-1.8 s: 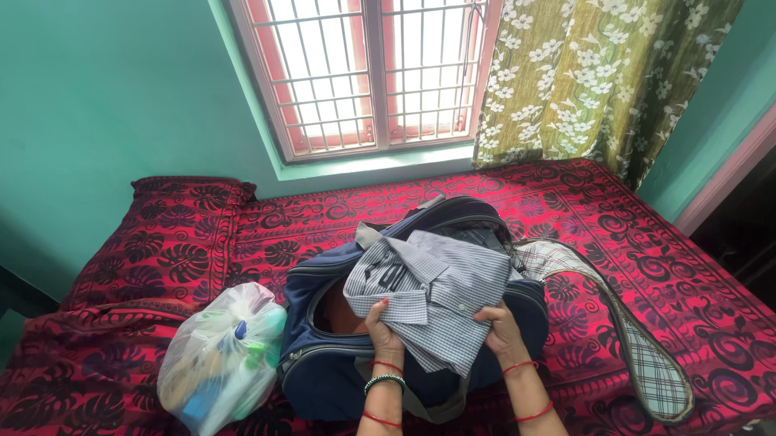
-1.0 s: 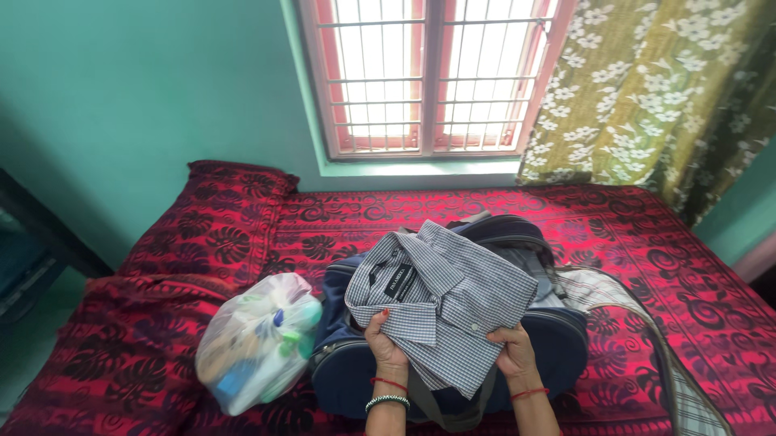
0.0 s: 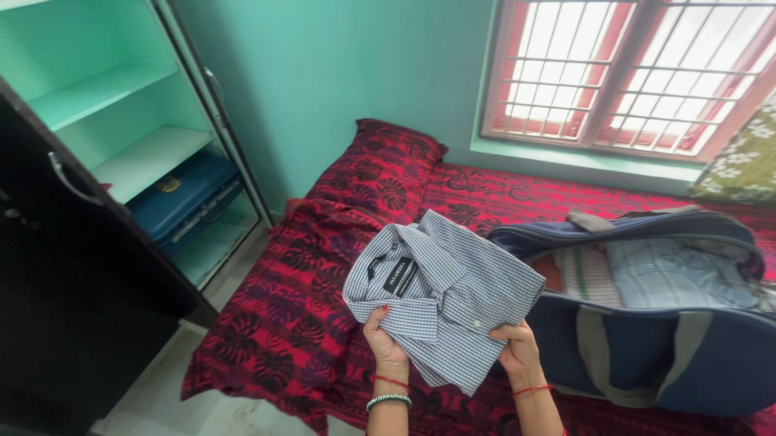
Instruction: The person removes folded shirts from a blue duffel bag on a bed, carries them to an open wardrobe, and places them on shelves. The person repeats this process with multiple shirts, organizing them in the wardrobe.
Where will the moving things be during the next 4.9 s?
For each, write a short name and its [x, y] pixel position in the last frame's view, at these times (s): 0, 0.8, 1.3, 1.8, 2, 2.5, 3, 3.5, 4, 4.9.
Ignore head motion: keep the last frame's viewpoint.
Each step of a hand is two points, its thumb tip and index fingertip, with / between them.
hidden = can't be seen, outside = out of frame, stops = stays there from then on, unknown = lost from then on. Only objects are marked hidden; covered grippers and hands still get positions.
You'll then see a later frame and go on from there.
folded navy and white checked shirt: [443, 298] [344, 313] [312, 311] [259, 327] [240, 337] [230, 343] [217, 335] [181, 345] [126, 363] [76, 384]
left hand: [384, 308]/[390, 296] [285, 340]/[291, 326] [256, 343]/[260, 332] [194, 357]/[203, 339] [175, 364]/[186, 347] [163, 372]/[177, 354] [152, 374]/[161, 355] [116, 388]/[123, 370] [51, 403]/[65, 381] outside/[12, 409]
right hand: [495, 333]/[494, 305] [403, 333]/[395, 306] [369, 326]/[362, 301] [317, 347]/[313, 318] [296, 362]/[294, 332] [285, 369]/[284, 337] [277, 350]/[273, 321] [242, 358]/[237, 330] [187, 385]/[186, 353] [145, 404]/[143, 373]

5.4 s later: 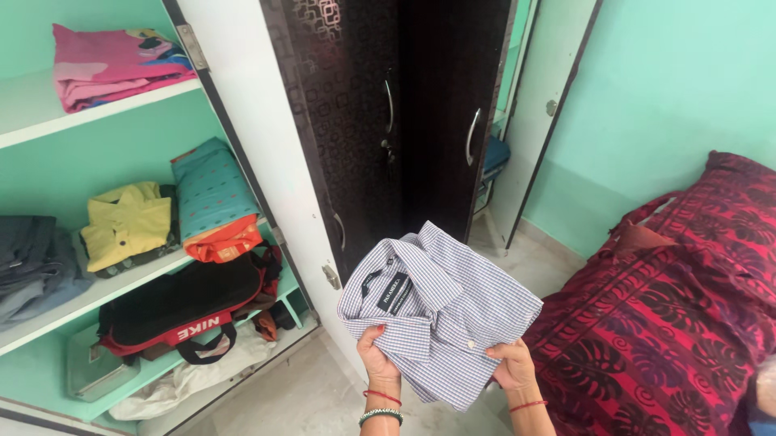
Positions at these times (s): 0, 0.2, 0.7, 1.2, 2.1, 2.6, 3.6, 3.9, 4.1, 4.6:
folded navy and white checked shirt: [438, 311] [421, 309] [340, 309] [271, 322] [204, 289] [166, 272] [135, 258] [148, 254] [150, 252] [100, 231]
left hand: [380, 327]/[385, 308] [367, 327]/[374, 305] [311, 323]/[322, 302] [259, 335]/[276, 313] [203, 308]/[216, 290] [174, 295]/[186, 280] [168, 278]/[177, 270] [173, 276]/[179, 270] [171, 272]/[179, 267] [124, 242]/[130, 232]
right hand: [492, 353]/[487, 321] [481, 349]/[476, 321] [422, 351]/[422, 321] [371, 368]/[373, 339] [318, 313]/[318, 296] [280, 295]/[285, 279] [255, 292]/[262, 282] [267, 279]/[271, 271] [262, 275]/[268, 267] [186, 245]/[196, 238]

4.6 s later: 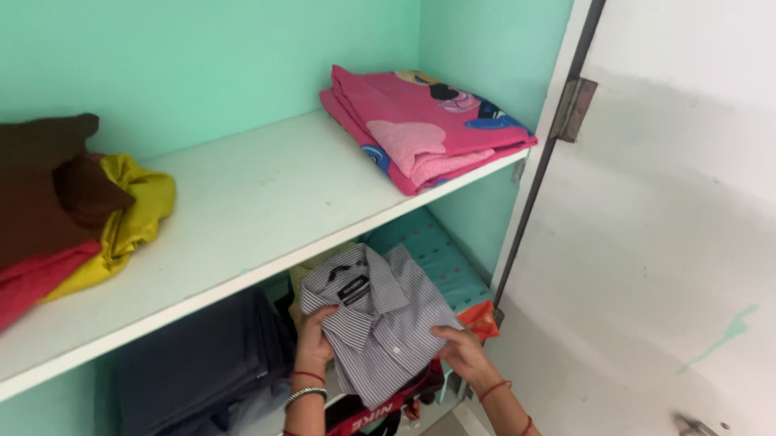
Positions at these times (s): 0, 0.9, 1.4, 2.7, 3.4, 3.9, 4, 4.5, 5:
folded navy and white checked shirt: [377, 320] [344, 295] [345, 299] [334, 290] stops
left hand: [334, 310]/[333, 296] [353, 294]/[319, 274] [359, 302]/[331, 283] [411, 326]/[420, 316] [465, 341]/[488, 333] [506, 366]/[528, 364] [524, 374]/[546, 373] [684, 430]/[708, 433] outside
right hand: [436, 328]/[429, 314] [384, 316]/[393, 299] [367, 347]/[359, 309] [452, 339]/[442, 321] [549, 354]/[514, 338] [599, 398]/[559, 373] [620, 410]/[580, 382] outside outside

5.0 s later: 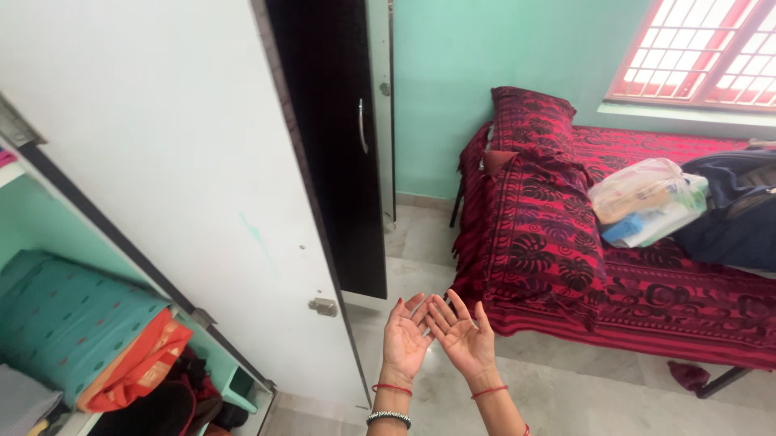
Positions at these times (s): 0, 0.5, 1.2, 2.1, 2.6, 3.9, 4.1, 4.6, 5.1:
left hand: [399, 302]/[421, 296] [431, 279]/[450, 275] [504, 247]/[522, 245] [600, 236]/[614, 235] [591, 203]/[604, 201] [717, 176]/[727, 179] [732, 180]/[741, 183] [751, 165]/[761, 169] [745, 145]/[757, 148]
right hand: [480, 302]/[450, 290] [506, 285]/[477, 274] [582, 259]/[552, 244] [682, 245]/[649, 231] [666, 204]/[637, 194] outside/[760, 176] outside/[773, 182] outside outside

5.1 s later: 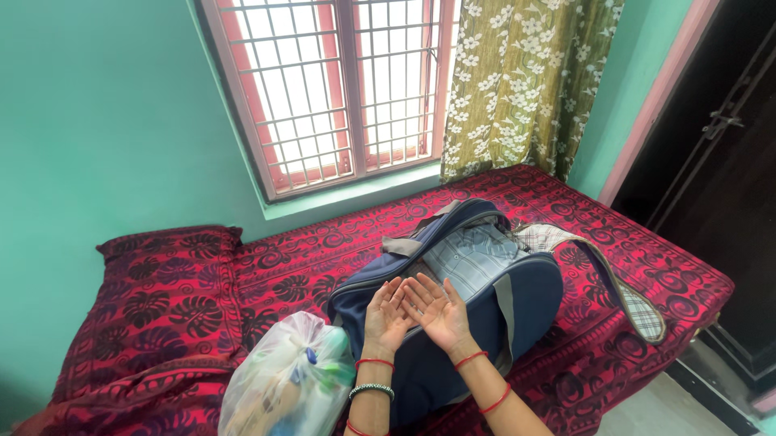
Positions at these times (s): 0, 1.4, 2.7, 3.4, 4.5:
folded light blue striped shirt: [474, 257] [474, 257] [472, 253] [482, 274] [436, 275]
left hand: [384, 285]/[400, 279] [426, 278]/[432, 281] [444, 285]/[451, 282] [409, 277]/[435, 263] [352, 296]/[377, 270]
right hand: [447, 279]/[420, 275] [450, 271]/[455, 271] [476, 268]/[472, 265] [508, 285]/[498, 292] [464, 257]/[439, 265]

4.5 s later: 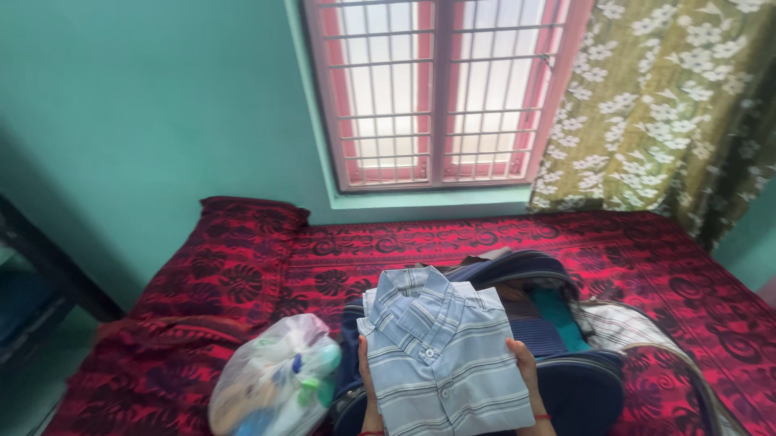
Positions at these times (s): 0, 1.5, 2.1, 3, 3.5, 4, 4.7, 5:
folded light blue striped shirt: [441, 358] [259, 426] outside outside outside outside outside outside
left hand: [357, 336]/[399, 315] [144, 431]/[190, 401] outside outside outside outside outside outside
right hand: [509, 340]/[477, 334] [310, 379]/[288, 380] [267, 392]/[247, 397] outside outside outside outside outside

